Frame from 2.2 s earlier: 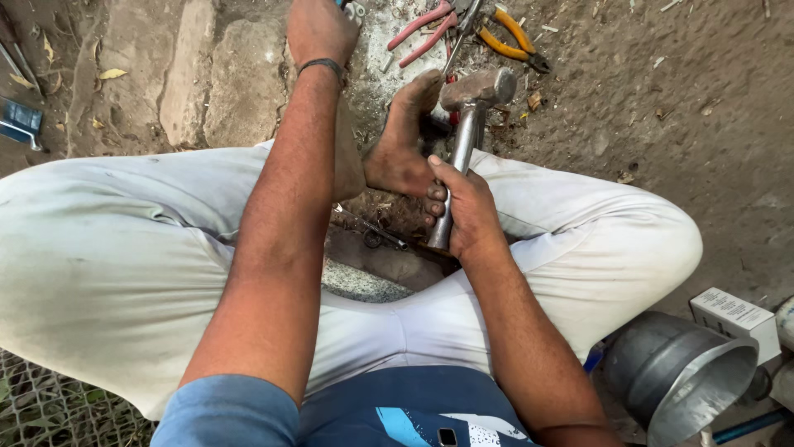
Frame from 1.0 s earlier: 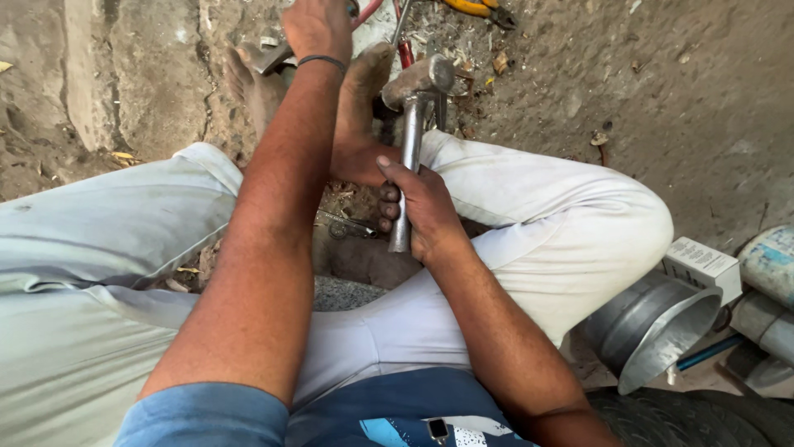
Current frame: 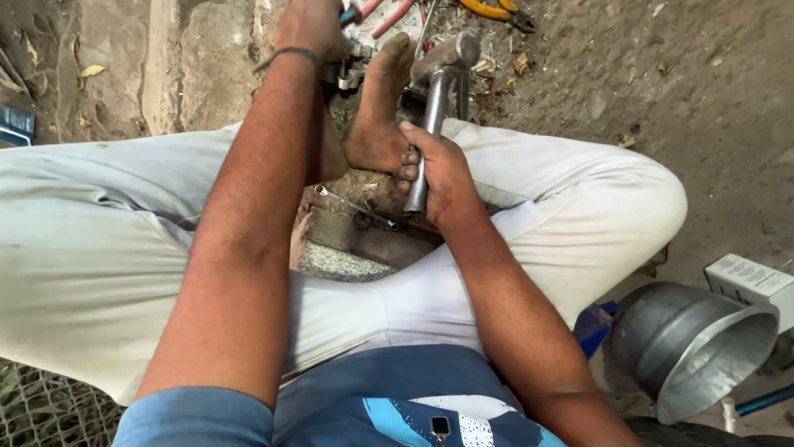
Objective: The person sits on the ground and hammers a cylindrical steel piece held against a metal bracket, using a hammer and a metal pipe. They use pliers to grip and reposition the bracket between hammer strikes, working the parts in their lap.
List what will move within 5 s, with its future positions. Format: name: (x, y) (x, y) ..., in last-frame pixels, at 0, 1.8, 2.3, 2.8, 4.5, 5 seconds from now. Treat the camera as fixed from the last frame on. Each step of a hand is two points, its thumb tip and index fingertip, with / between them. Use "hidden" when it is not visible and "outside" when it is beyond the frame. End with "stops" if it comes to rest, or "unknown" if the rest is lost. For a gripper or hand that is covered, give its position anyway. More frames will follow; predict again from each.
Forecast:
steel hammer with pipe handle: (435, 106) (421, 111) (421, 113) (418, 109) (420, 113) (425, 105)
grey metal bracket: (349, 65) hidden (322, 56) stops
right hand: (407, 125)/(411, 140) (396, 132)/(397, 147) (395, 132)/(398, 146) (392, 134)/(395, 149) (396, 130)/(399, 144) (400, 124)/(403, 139)

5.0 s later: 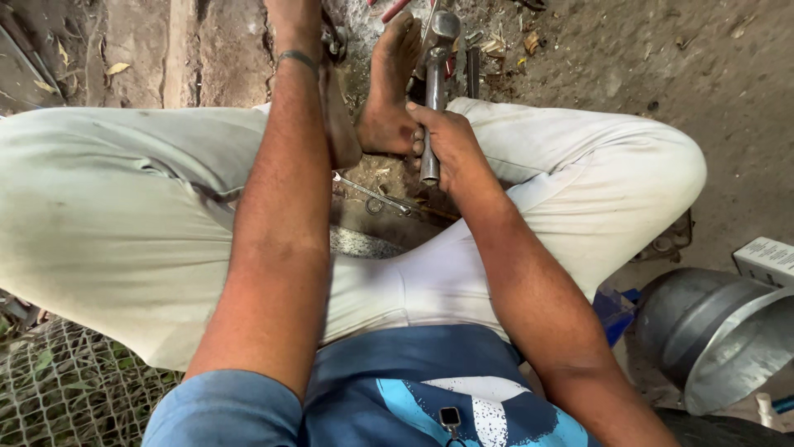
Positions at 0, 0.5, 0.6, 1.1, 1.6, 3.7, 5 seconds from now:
steel hammer with pipe handle: (435, 87) (438, 82) (436, 81) (404, 55) (552, 40) (506, 41) hidden
cylindrical steel punch: hidden hidden (346, 2) (367, 18) (385, 21) (379, 23) (382, 15)
right hand: (411, 106)/(414, 122) (414, 104)/(424, 122) (411, 106)/(423, 122) (382, 99)/(399, 113) (423, 74)/(437, 88) (449, 82)/(466, 98) outside

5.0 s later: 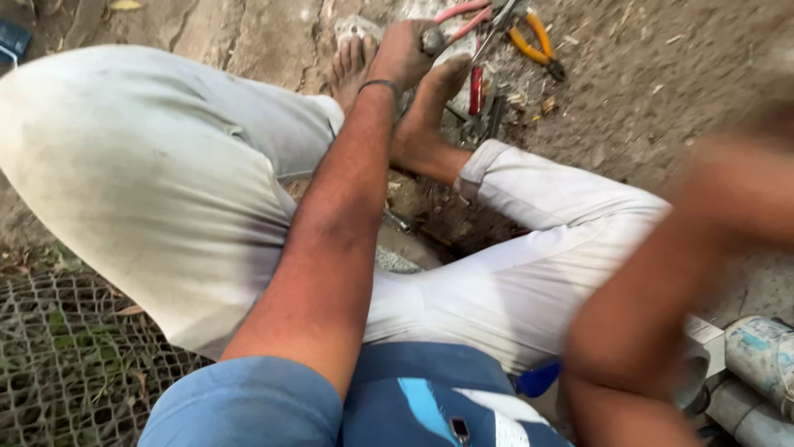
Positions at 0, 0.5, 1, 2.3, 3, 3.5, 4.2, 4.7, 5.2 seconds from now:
steel hammer with pipe handle: hidden (539, 111) (543, 107) outside (557, 127) (534, 111) (520, 109) (520, 111) (533, 110)
cylindrical steel punch: (431, 42) (374, 9) (381, 2) (435, 48) (414, 25) (338, 1) (335, 14) outside (405, 26)
left hand: (448, 41)/(444, 28) outside/(411, 2) outside (452, 56)/(442, 45) (443, 19)/(433, 22) (360, 1)/outside (356, 13)/(336, 19) outside (443, 18)/(423, 4)
right hand: (759, 105)/(752, 110) (478, 145)/(488, 166) (485, 136)/(495, 156) (707, 108)/(724, 123) (494, 170)/(503, 188) (478, 153)/(486, 173) (467, 151)/(475, 163) (466, 153)/(474, 166) (473, 159)/(480, 171)

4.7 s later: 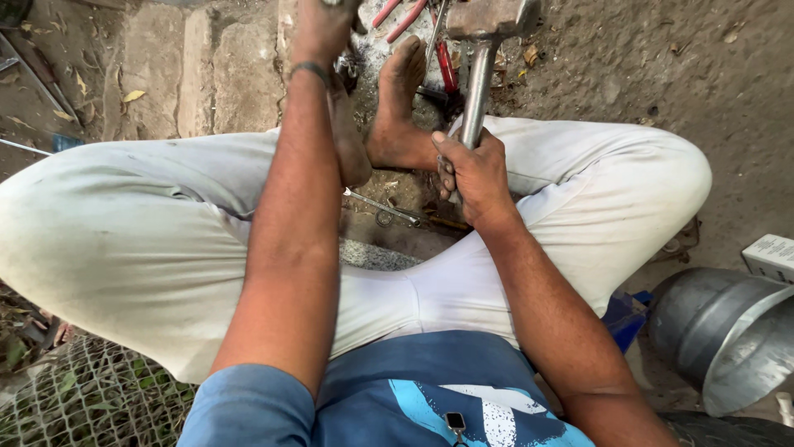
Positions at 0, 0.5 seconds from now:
cylindrical steel punch: (333, 4) (353, 30)
left hand: outside (386, 9)/(365, 3)

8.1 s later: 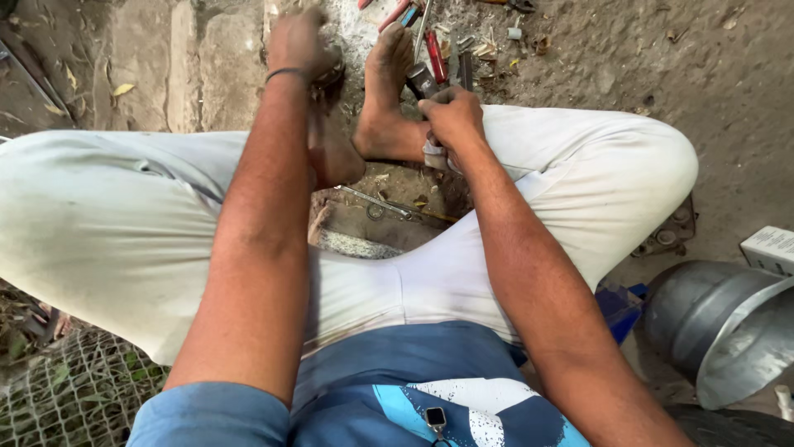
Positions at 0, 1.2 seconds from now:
grey metal bracket: (328, 70) (347, 62)
left hand: (339, 35)/(333, 3) (331, 72)/(328, 21)

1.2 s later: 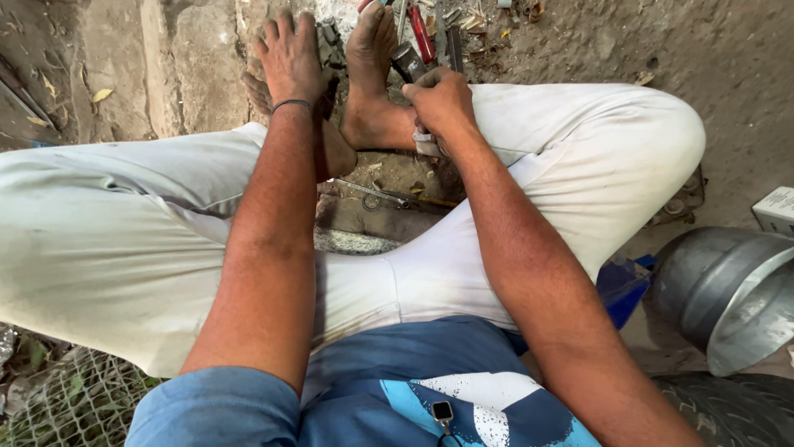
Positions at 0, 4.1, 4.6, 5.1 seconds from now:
steel hammer with pipe handle: (414, 72) (392, 115) stops
grey metal bracket: (329, 47) (400, 41) (389, 62) (422, 35)
left hand: (314, 59)/(304, 4) outside outside (379, 21)/(382, 31)
right hand: (408, 88)/(416, 91) (373, 61)/(394, 34) (385, 62)/(386, 35) (433, 24)/(433, 9)

